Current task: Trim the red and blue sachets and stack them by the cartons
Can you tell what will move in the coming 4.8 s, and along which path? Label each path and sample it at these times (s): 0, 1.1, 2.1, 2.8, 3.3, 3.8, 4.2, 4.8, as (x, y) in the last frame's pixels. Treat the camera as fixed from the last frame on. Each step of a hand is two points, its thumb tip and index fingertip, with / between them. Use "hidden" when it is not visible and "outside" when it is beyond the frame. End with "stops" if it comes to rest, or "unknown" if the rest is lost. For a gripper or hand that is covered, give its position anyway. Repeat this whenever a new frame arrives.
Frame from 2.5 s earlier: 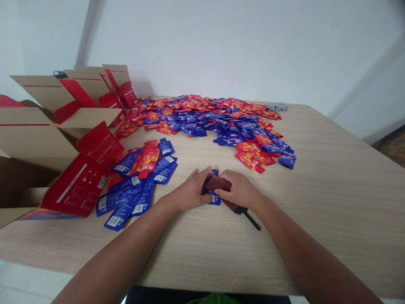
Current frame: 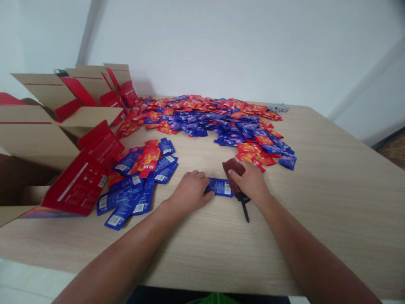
brown tool with black handle and strap: (235, 180) (229, 186) (229, 192) (230, 183) (232, 176) stops
blue sachet: (217, 187) (215, 191) (212, 194) (215, 188) (216, 187) (191, 166) (153, 158) (155, 167)
left hand: (213, 193)/(209, 189) (216, 194)/(216, 186) (216, 195)/(211, 189) (216, 194)/(212, 188) (215, 193)/(215, 183) (187, 169)/(189, 164) (160, 160)/(158, 153) (204, 168)/(207, 158)
right hand: (231, 170)/(235, 170) (222, 179)/(225, 177) (219, 186)/(223, 185) (224, 174)/(229, 175) (228, 170)/(233, 170) stops

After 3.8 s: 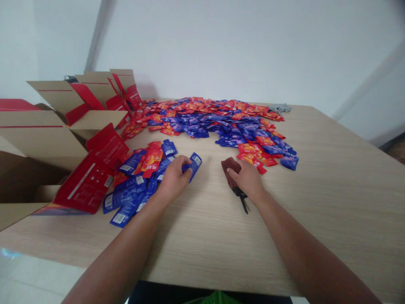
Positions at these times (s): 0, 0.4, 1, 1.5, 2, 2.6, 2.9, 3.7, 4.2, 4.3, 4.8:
brown tool with black handle and strap: (233, 177) (233, 176) (233, 177) (232, 177) (232, 176) (233, 175) (234, 176) (237, 173) (227, 187) (227, 187) (230, 177)
blue sachet: (192, 166) (155, 159) (157, 167) stops
blue sachet: hidden hidden hidden hidden (195, 133) (207, 160) (218, 183) (222, 177) (221, 184) stops
left hand: (188, 170)/(190, 164) (162, 160)/(160, 154) (205, 168)/(208, 158) (205, 143)/(196, 132) (209, 143)/(197, 136) (220, 186)/(214, 169) (217, 194)/(217, 191) (224, 196)/(231, 190) (218, 196)/(219, 203) (218, 196)/(217, 204) (215, 198)/(216, 205)
right hand: (229, 169)/(233, 167) (229, 170)/(233, 167) (229, 170)/(232, 168) (229, 170)/(231, 169) (228, 170)/(231, 168) (229, 168)/(233, 167) (230, 168)/(234, 168) (232, 165)/(234, 163) (220, 183)/(221, 174) (220, 183)/(220, 176) (225, 171)/(226, 168)

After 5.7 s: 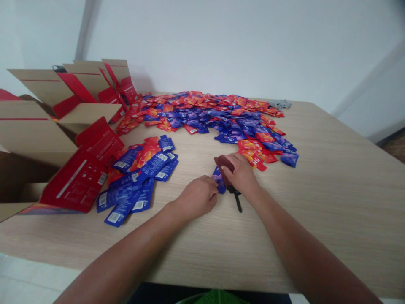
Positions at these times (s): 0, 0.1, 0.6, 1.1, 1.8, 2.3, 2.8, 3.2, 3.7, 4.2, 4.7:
brown tool with black handle and strap: (228, 175) (227, 179) (227, 172) (230, 170) (224, 183) (224, 175) (229, 180) (234, 176) (224, 188) (235, 178) (227, 187)
blue sachet: (220, 179) (220, 181) (220, 179) (220, 178) (221, 174) (217, 178) (218, 183) (220, 181) (220, 181) (220, 181) (218, 188)
left hand: (214, 195)/(215, 202) (214, 195)/(215, 200) (215, 197)/(215, 200) (215, 198)/(218, 197) (216, 194)/(217, 198) (214, 194)/(214, 198) (222, 196)/(214, 195) (222, 196)/(215, 194) (223, 195)/(216, 192) stops
right hand: (224, 167)/(222, 159) (220, 171)/(219, 166) (223, 165)/(223, 164) (226, 163)/(227, 156) (220, 178)/(219, 173) (221, 168)/(223, 168) (226, 173)/(228, 172) (231, 169)/(233, 167) (221, 180)/(219, 178) (233, 170)/(234, 170) (222, 181)/(223, 180)

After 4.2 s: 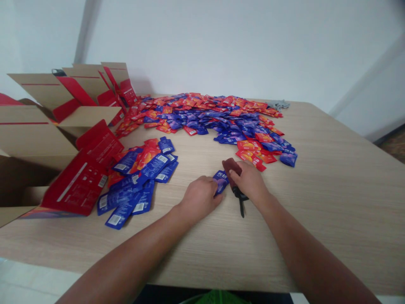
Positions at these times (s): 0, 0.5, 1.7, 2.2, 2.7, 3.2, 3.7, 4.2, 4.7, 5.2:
brown tool with black handle and strap: (235, 178) (227, 188) (231, 183) (226, 188) (235, 180) (226, 189) (238, 178) (246, 170) (230, 184) (230, 181)
blue sachet: (220, 182) (218, 189) (218, 184) (217, 189) (219, 181) (220, 180) (220, 180) (212, 177) (216, 186) (217, 186)
left hand: (221, 195)/(214, 196) (220, 195)/(215, 195) (222, 195)/(215, 195) (220, 195)/(216, 195) (221, 196)/(214, 196) (219, 195)/(215, 195) (219, 194)/(214, 195) (205, 180)/(208, 175) (213, 191)/(214, 193) (215, 192)/(215, 197)
right hand: (232, 170)/(233, 170) (222, 182)/(223, 181) (227, 176)/(229, 176) (223, 180)/(224, 180) (231, 174)/(233, 175) (222, 183)/(223, 183) (236, 172)/(237, 170) (244, 161)/(247, 164) (227, 175)/(228, 174) (226, 174)/(228, 174)

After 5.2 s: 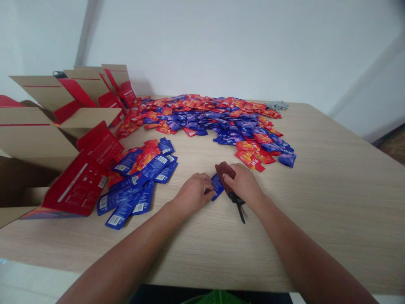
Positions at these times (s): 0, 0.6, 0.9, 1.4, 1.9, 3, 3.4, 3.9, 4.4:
brown tool with black handle and strap: (229, 182) (224, 192) (228, 184) (226, 185) (233, 179) (231, 182) (228, 188) (233, 179) (228, 186)
blue sachet: (216, 186) (213, 194) (215, 187) (215, 189) (217, 184) (216, 185) (215, 189) (217, 184) (215, 188)
right hand: (225, 175)/(227, 175) (218, 184)/(220, 184) (224, 176)/(226, 176) (223, 178)/(225, 179) (229, 173)/(232, 174) (226, 175)/(228, 175) (222, 181)/(224, 180) (230, 172)/(233, 174) (223, 178)/(226, 178)

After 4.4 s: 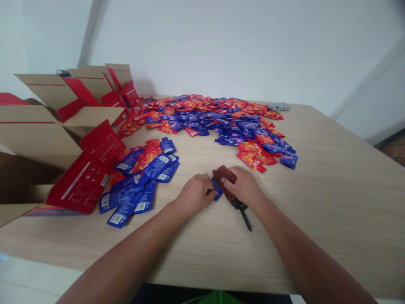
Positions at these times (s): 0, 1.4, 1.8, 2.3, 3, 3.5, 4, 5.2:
brown tool with black handle and strap: (229, 187) (233, 179) (230, 183) (232, 179) (235, 179) (238, 176) (225, 190) (235, 176)
blue sachet: (216, 188) (219, 185) (217, 186) (218, 185) (218, 185) (218, 185) (213, 189) (219, 180)
left hand: (215, 193)/(215, 198) (214, 192)/(214, 198) (215, 192)/(214, 197) (215, 192)/(213, 198) (208, 199)/(213, 199) (217, 199)/(227, 194) (217, 193)/(216, 192) (211, 190)/(215, 185)
right hand: (225, 179)/(227, 179) (229, 172)/(232, 172) (226, 176)/(229, 176) (228, 173)/(230, 173) (232, 172)/(235, 173) (235, 167)/(238, 168) (222, 180)/(225, 181) (234, 170)/(236, 167)

